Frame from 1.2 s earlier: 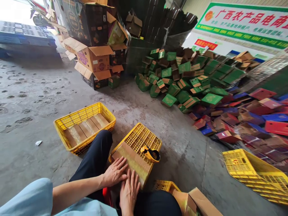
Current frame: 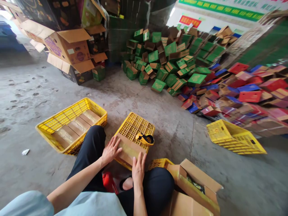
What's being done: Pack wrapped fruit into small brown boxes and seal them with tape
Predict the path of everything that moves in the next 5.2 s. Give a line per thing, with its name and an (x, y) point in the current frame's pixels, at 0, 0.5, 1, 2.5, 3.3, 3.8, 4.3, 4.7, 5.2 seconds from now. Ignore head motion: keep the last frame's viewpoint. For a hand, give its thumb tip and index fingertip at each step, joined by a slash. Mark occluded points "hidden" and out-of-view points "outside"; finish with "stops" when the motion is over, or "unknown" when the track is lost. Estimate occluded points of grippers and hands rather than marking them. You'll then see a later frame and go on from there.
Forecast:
small taped brown cardboard box: (129, 152) (126, 151) (128, 152) (125, 147) (137, 154) (136, 151) (136, 151) (134, 152) (138, 156)
left hand: (121, 148)/(120, 139) (130, 164)/(132, 153) (118, 147)/(118, 138) (130, 155)/(128, 139) (135, 156)/(135, 143) (129, 154)/(132, 143) (128, 152)/(132, 145) (124, 147)/(127, 141) (126, 146)/(127, 149)
right hand: (134, 158)/(141, 152) (134, 159)/(140, 154) (132, 167)/(140, 160) (134, 157)/(138, 151) (143, 160)/(148, 152) (131, 159)/(135, 149) (132, 155)/(138, 146) (135, 154)/(145, 146) (151, 159)/(155, 152)

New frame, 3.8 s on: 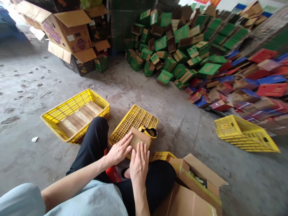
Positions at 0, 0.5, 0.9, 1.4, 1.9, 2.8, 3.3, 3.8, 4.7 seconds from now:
small taped brown cardboard box: (139, 144) (138, 144) (137, 145) (141, 149) (131, 147) stops
left hand: (131, 147)/(134, 136) (130, 145)/(135, 138) (126, 140)/(130, 133) (129, 138)/(130, 141) (117, 139)/(116, 135) (126, 148)/(129, 140) (125, 148)/(128, 140) (119, 149)/(120, 139) (118, 151)/(119, 140)
right hand: (133, 151)/(137, 142) (135, 148)/(140, 139) (138, 147)/(148, 139) (154, 152)/(158, 146) (147, 153)/(150, 148) (129, 149)/(132, 142) (131, 149)/(135, 143) (133, 158)/(140, 152) (133, 159)/(138, 152)

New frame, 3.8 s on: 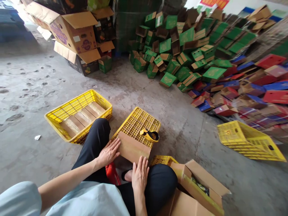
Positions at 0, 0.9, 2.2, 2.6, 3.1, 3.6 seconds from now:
left hand: (120, 152)/(122, 141) (119, 154)/(121, 143) (122, 146)/(123, 136) (127, 148)/(131, 141) (124, 156)/(124, 141) (121, 161)/(125, 149)
right hand: (135, 161)/(142, 155) (134, 163)/(140, 155) (139, 156)/(144, 151) (128, 149)/(130, 142) (137, 156)/(144, 150) (124, 158)/(128, 150)

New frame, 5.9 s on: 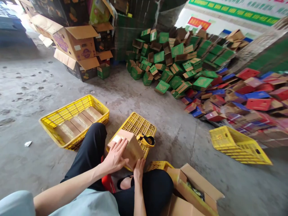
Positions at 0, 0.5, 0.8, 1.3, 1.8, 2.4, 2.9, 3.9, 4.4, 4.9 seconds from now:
small taped brown cardboard box: (126, 149) (132, 150) (137, 154) (134, 150) (132, 147) (132, 147) (133, 147) (134, 151) (139, 159) (129, 153)
left hand: (128, 158)/(128, 140) (139, 168)/(141, 151) (130, 154)/(130, 143) (130, 160)/(130, 144) (128, 155)/(129, 141) (131, 149)/(130, 137) (130, 151)/(129, 134) (126, 151)/(129, 142) (124, 144)/(126, 148) (119, 150)/(115, 138)

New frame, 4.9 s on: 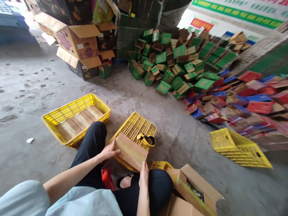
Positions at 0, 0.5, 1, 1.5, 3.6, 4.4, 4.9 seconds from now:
small taped brown cardboard box: (130, 152) (130, 151) (130, 153) (131, 152) (126, 150) (141, 158) (145, 160)
left hand: (120, 149)/(116, 137) (125, 159)/(124, 143) (125, 156)/(129, 148) (125, 152)/(124, 141) (125, 154)/(127, 141) (151, 175)/(154, 160) (143, 164)/(145, 149)
right hand: (146, 160)/(145, 157) (132, 159)/(136, 153) (127, 157)/(129, 148) (132, 158)/(135, 151) (139, 161)/(140, 154) (153, 169)/(152, 160) (154, 168)/(155, 159)

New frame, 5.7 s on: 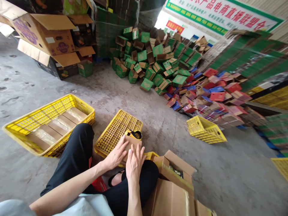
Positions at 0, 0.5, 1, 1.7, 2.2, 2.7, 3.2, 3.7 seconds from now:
left hand: (126, 152)/(128, 140) (122, 154)/(123, 141) (122, 156)/(126, 142) (121, 154)/(126, 142) (121, 154)/(126, 142) (121, 153)/(126, 141) (129, 165)/(133, 151) (128, 166)/(134, 153)
right hand: (130, 151)/(132, 144) (124, 149)/(129, 142) (119, 160)/(124, 148) (140, 155)/(139, 152) (142, 156)/(138, 152) (142, 156)/(138, 153) (134, 155)/(137, 151) (139, 157)/(141, 152)

